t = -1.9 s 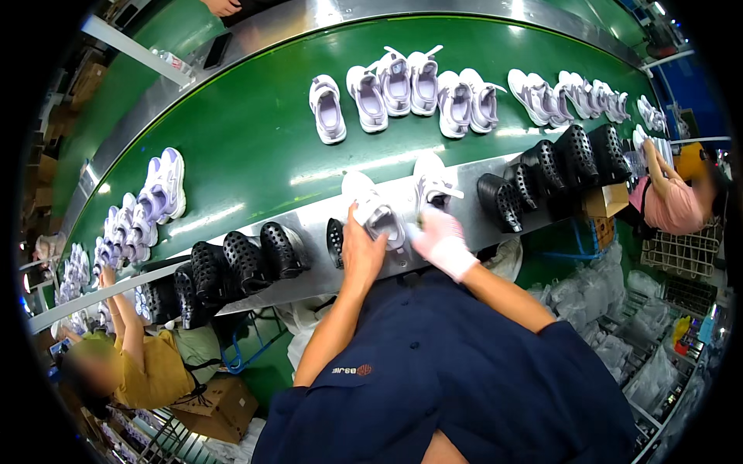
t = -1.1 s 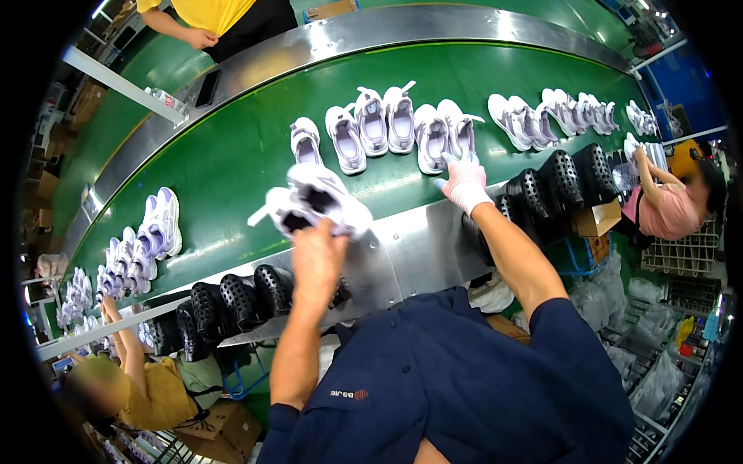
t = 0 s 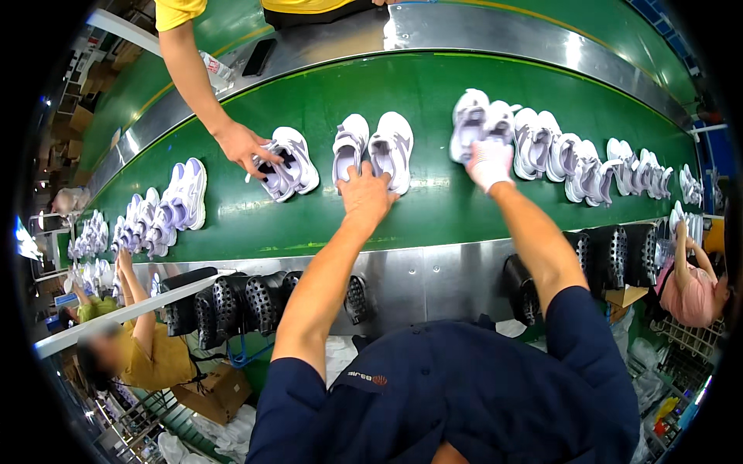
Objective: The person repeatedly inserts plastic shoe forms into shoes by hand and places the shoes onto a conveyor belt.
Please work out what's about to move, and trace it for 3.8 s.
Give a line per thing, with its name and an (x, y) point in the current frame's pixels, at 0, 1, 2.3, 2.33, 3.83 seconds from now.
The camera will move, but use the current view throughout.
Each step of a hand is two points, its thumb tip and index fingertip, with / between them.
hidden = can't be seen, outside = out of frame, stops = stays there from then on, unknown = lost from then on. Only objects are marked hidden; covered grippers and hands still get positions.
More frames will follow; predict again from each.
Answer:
white and lilac sneaker: (349, 151) (410, 266) (413, 284) stops
white and lilac sneaker: (391, 151) (444, 270) (448, 274) (450, 276) (468, 255)
white and lilac sneaker: (468, 124) (444, 128) stops
white and lilac sneaker: (498, 126) (474, 135) stops
black perforated shoe form: (521, 289) (521, 289) (458, 293) (459, 286) hidden
left hand: (393, 201)/(382, 181) (435, 310)/(440, 294) (443, 264)/(439, 258) (445, 262)/(441, 257) (369, 311)/(370, 308)
right hand: (465, 161)/(465, 155) (513, 316)/(535, 309) (464, 308)/(473, 309) (464, 302)/(473, 304) (451, 317)/(459, 298)

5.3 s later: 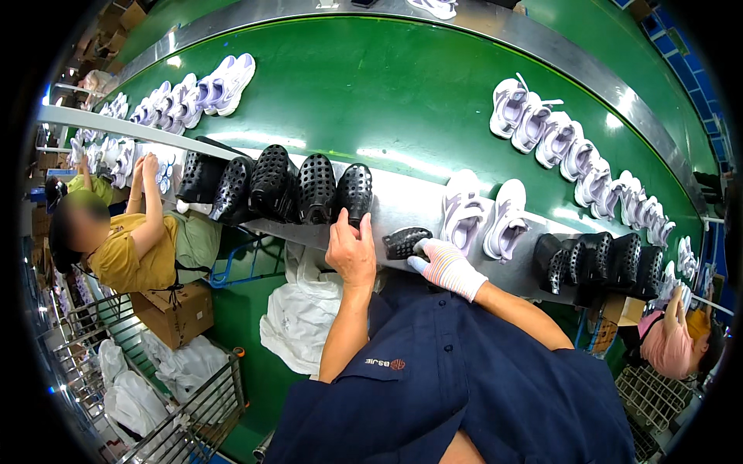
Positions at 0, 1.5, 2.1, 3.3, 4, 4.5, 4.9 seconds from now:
white and lilac sneaker: (462, 212) (477, 216) (464, 206) (419, 124) (406, 77) stops
white and lilac sneaker: (505, 219) (505, 219) (505, 219) (453, 129) (441, 78) stops
white and lilac sneaker: (507, 108) (507, 108) (507, 108) (507, 108) (494, 98) (480, 201) (485, 215)
white and lilac sneaker: (531, 123) (531, 123) (531, 123) (531, 123) (517, 116) (508, 208) (505, 215)
white and lilac sneaker: (578, 155) (578, 155) (578, 155) (578, 155) (598, 153) stops
black perforated shoe form: (353, 195) hidden (466, 216) (419, 124) (409, 73) stops
left hand: (368, 217)/(345, 210) (465, 216)/(486, 195) (457, 223)/(456, 178) (439, 162)/(438, 150) (501, 148)/(502, 135) (491, 256)/(491, 249) (397, 270)/(377, 242)
right hand: (410, 260)/(422, 255) (471, 230)/(472, 224) (466, 223)/(480, 219) (554, 194)/(570, 181) (589, 169)/(593, 168) (501, 228)/(512, 218) (519, 250)/(532, 234)

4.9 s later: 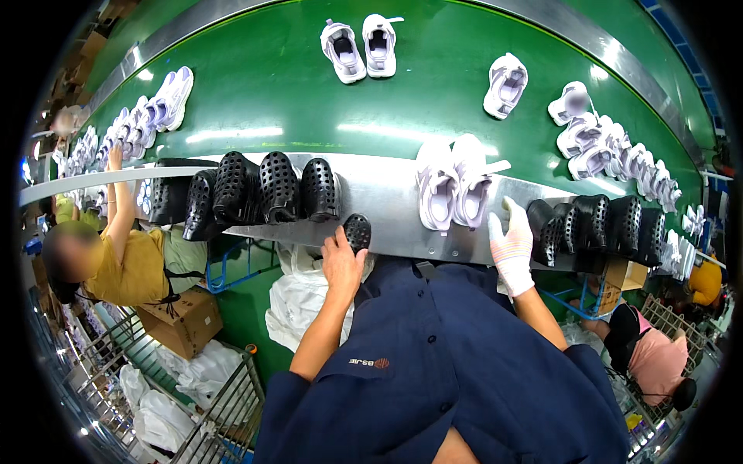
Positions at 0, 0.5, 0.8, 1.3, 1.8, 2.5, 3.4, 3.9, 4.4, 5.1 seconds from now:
black perforated shoe form: (356, 233) (443, 247) (469, 244) (493, 231) (497, 205) (492, 193) hidden hidden hidden hidden
black perforated shoe form: (320, 189) (320, 189) (320, 189) (320, 189) (320, 189) (320, 189) (320, 189) (329, 191) (432, 235) (438, 212)
left hand: (366, 252)/(340, 227) (441, 233)/(424, 221) (459, 215)/(455, 212) (484, 187)/(478, 159) (477, 179)/(479, 175) (476, 201)/(476, 156) (401, 222)/(393, 216) (346, 221)/(325, 214) (441, 212)/(438, 201) (446, 191)/(443, 183)
right hand: (490, 218)/(504, 199) (426, 280)/(454, 229) (445, 274)/(475, 252) (479, 239)/(486, 247) (489, 218)/(491, 222) (484, 204)/(498, 202) (486, 226)/(500, 228) (426, 242)/(436, 229) (435, 262)/(437, 249) (449, 208)/(456, 206)

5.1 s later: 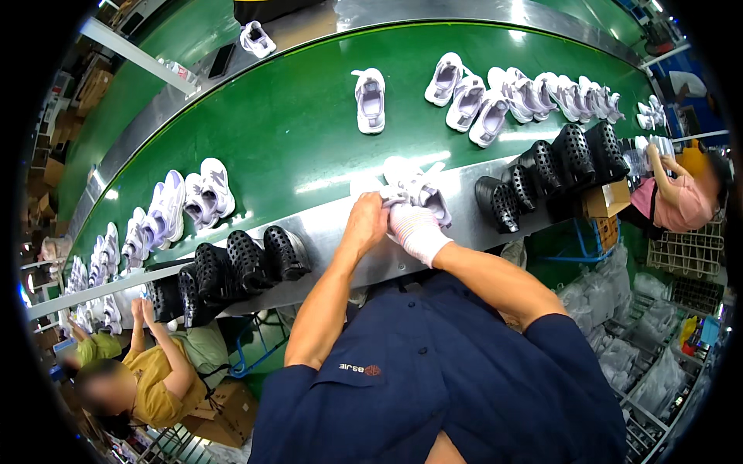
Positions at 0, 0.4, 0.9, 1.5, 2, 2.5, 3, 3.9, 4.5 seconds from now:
white and lilac sneaker: (377, 198) (377, 215) (376, 209) (375, 211) (364, 210) (273, 147) (270, 141) stops
white and lilac sneaker: (420, 191) (420, 191) (420, 191) (420, 191) (391, 197) (301, 137) (301, 124) stops
white and lilac sneaker: (370, 101) (370, 101) (370, 101) (370, 101) (370, 101) (370, 101) (353, 103) (411, 190) (431, 192)
white and lilac sneaker: (443, 79) (443, 79) (443, 79) (443, 79) (443, 79) (443, 79) (432, 75) (435, 195) (437, 180)
white and lilac sneaker: (466, 103) (466, 103) (466, 103) (466, 103) (466, 103) (450, 107) (465, 88) stops
white and lilac sneaker: (489, 119) (489, 119) (489, 119) (489, 119) (489, 119) (477, 113) (493, 104) stops
black perforated shoe form: (497, 204) (497, 204) (497, 204) (497, 204) (497, 204) (497, 204) (497, 204) (497, 204) (468, 221)
left hand: (385, 210)/(381, 205) (382, 216)/(376, 214) (385, 233)/(356, 205) (376, 226)/(352, 211) (412, 252)/(399, 232) (305, 170)/(296, 163) (351, 149)/(364, 131) (430, 238)/(431, 225) (485, 210)/(475, 185)
right hand: (395, 224)/(402, 220) (394, 234)/(394, 224) (390, 229)/(401, 226) (387, 222)/(396, 219) (407, 213)/(410, 207) (443, 134)/(454, 126) (417, 109)/(423, 108) (503, 233)/(526, 223) (483, 242)/(494, 228)

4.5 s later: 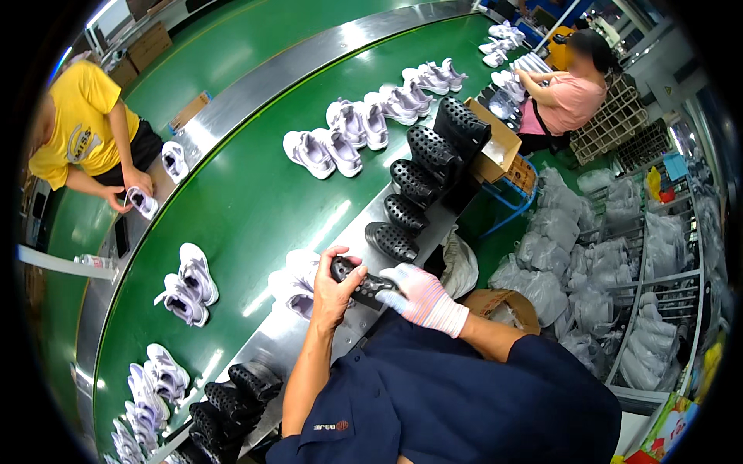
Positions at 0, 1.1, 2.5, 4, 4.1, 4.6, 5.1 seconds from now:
white and lilac sneaker: (293, 295) (293, 295) (295, 291) (293, 296) (293, 296) (305, 284) (303, 293)
white and lilac sneaker: (310, 271) (329, 272) (344, 261) (311, 275) stops
black perforated shoe form: (363, 282) (345, 276) hidden hidden hidden hidden hidden
black perforated shoe form: (254, 382) (254, 382) (254, 382) (334, 329) (337, 329) (341, 281) (319, 281)
left hand: (365, 269)/(347, 250) (326, 263)/(323, 262) (345, 304)/(322, 299) (294, 320)/(297, 315) (293, 318)/(297, 316) (316, 284)/(312, 282) (303, 288)/(301, 291)
right hand: (379, 298)/(385, 277) (354, 279)/(363, 278) (361, 272)/(356, 261) (327, 352)/(318, 337) (329, 352)/(320, 331) (350, 295)/(358, 282) (322, 295)/(317, 285)

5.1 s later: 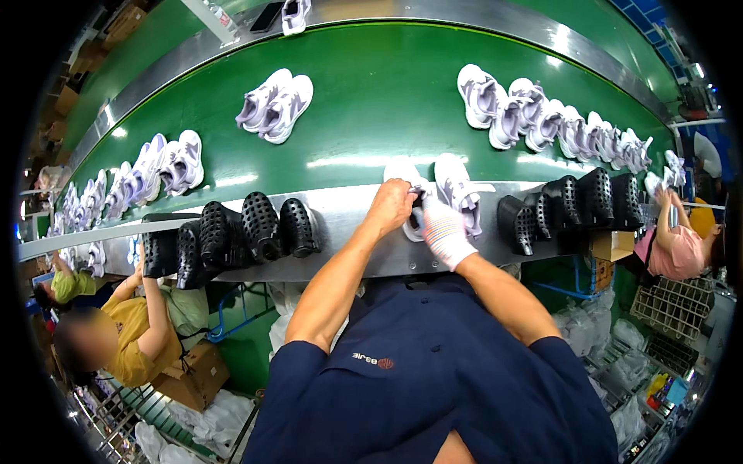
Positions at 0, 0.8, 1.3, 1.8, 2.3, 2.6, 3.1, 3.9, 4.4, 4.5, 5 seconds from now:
white and lilac sneaker: (407, 198) (414, 200) (409, 198) (412, 192) (407, 196) (412, 205) (404, 204) (411, 198) (389, 201) (381, 190) (376, 96)
white and lilac sneaker: (459, 193) (459, 193) (459, 193) (459, 193) (459, 193) (459, 193) (459, 193) (459, 193) (425, 187) (420, 182) (406, 89)
black perforated shoe form: (417, 200) (416, 214) (413, 209) (408, 212) (412, 213) (415, 217) (406, 212) hidden hidden hidden (378, 94)
left hand: (412, 195)/(406, 195) (413, 196)/(409, 192) (412, 194)/(406, 191) (413, 236)/(402, 223) (413, 244)/(410, 236) (402, 177)/(403, 164) (395, 175)/(404, 163) (399, 224)/(385, 197) (426, 246)/(423, 223) (418, 229)/(411, 216) (409, 142)/(404, 126)
right hand: (421, 214)/(425, 203) (419, 203)/(428, 207) (416, 199)/(427, 199) (414, 203)/(428, 205) (413, 219)/(424, 214) (421, 226)/(425, 222) (411, 223)/(416, 213) (418, 221)/(429, 213) (439, 212)/(442, 206) (462, 186)/(468, 175) (512, 134)/(515, 126)

